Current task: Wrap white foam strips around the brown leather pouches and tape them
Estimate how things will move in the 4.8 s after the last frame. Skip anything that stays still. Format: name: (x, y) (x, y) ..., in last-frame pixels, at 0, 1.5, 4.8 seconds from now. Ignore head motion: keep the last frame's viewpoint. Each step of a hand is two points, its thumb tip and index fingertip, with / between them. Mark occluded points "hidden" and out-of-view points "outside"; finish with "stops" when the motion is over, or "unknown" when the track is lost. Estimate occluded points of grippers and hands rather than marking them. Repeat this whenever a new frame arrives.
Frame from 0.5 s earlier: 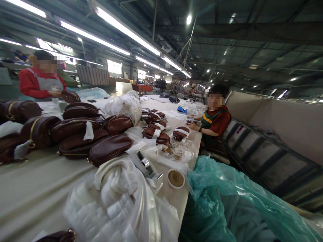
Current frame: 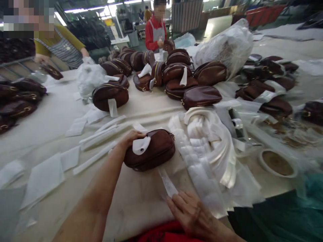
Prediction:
long white foam strip: (168, 183) (144, 156) hidden
right hand: (173, 205)/(165, 200) (151, 161)/(149, 163) unknown

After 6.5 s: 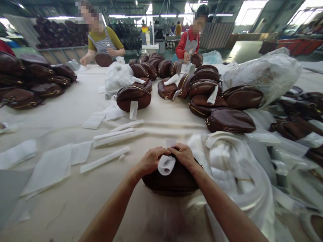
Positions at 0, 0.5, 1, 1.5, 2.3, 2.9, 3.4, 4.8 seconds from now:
long white foam strip: (170, 145) (171, 145) (173, 149) (172, 158) (173, 170) (173, 175) (173, 174) (173, 168)
left hand: (167, 159)/(170, 157) (167, 179)/(179, 173) (180, 185)/(178, 173) (181, 189)/(178, 173) (180, 192)/(173, 166) (176, 200)/(176, 186) (165, 194)/(173, 186) (164, 196)/(172, 189)
right hand: (169, 149)/(169, 151) (169, 149)/(169, 151) (172, 149)/(170, 149) (177, 162)/(170, 164) (178, 183)/(171, 186) (180, 210)/(170, 189) (184, 198)/(170, 188) (183, 198)/(171, 189)

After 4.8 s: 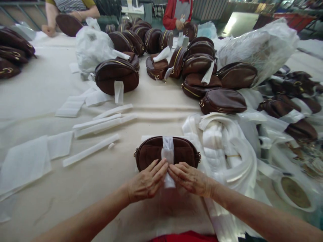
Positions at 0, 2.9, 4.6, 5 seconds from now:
brown leather pouch: (168, 155) hidden hidden (172, 160)
right hand: (179, 179)/(166, 173) outside unknown

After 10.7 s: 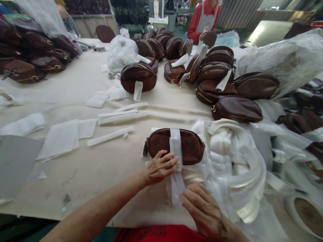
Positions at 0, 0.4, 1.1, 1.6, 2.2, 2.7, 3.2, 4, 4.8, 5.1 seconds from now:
long white foam strip: (176, 151) (176, 147) (176, 145) (175, 145) (175, 144) (176, 142) (177, 144) (180, 144) (177, 143) (176, 143)
piece of clear tape: hidden hidden hidden hidden hidden hidden hidden hidden (245, 187) (179, 141)
left hand: (173, 167)/(179, 165) (173, 166)/(178, 165) (177, 172)/(174, 168) (176, 169)/(173, 168) (180, 161)/(179, 155) (182, 164)/(179, 156) (180, 162)/(181, 155) (180, 161)/(182, 155) (180, 164)/(180, 155) (181, 165)/(180, 157)
right hand: (194, 210)/(179, 203) (188, 166)/(180, 165) (182, 144)/(177, 146) (177, 142)/(173, 143) (177, 141)/(174, 143) (179, 139)/(177, 139) (267, 155)/(267, 151) outside (252, 193)/(248, 190) (181, 144)/(184, 149)

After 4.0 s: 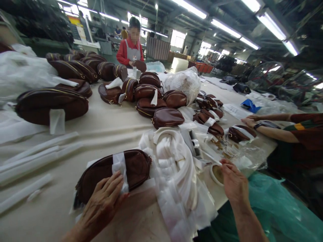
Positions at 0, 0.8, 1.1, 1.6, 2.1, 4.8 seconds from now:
piece of clear tape: hidden (176, 182) (115, 168) (114, 162) (120, 160) hidden
right hand: (219, 165)/(218, 165) (179, 185)/(179, 183) (118, 171)/(122, 174) (118, 166)/(118, 162) (120, 156)/(122, 152) (223, 146)/(226, 147)

